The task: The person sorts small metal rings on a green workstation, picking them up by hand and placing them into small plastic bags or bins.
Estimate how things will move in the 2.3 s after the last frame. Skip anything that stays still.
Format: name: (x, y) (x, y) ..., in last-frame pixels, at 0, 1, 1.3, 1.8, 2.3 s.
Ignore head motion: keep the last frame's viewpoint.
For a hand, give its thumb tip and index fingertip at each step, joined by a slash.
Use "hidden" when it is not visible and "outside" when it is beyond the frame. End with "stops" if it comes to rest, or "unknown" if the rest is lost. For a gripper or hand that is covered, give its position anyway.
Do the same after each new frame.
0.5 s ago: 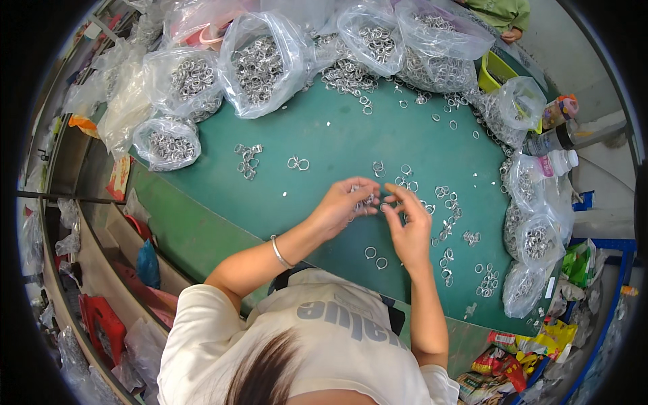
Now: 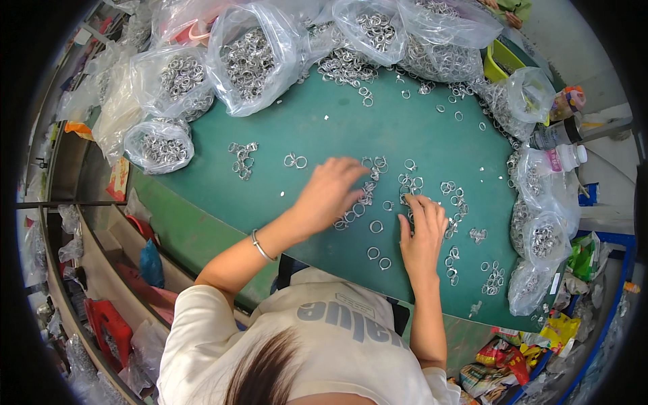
silver ring: hidden (426, 199) (359, 225) (366, 201) hidden
silver ring: hidden (371, 167) (333, 173) stops
left hand: (354, 188)/(367, 169) (367, 177)/(367, 172) (353, 206)/(369, 211) (340, 195)/(342, 188) (332, 204)/(338, 195)
right hand: (404, 218)/(410, 198) (426, 198)/(425, 178) (359, 230)/(363, 203) (371, 205)/(373, 178) (393, 236)/(400, 233)

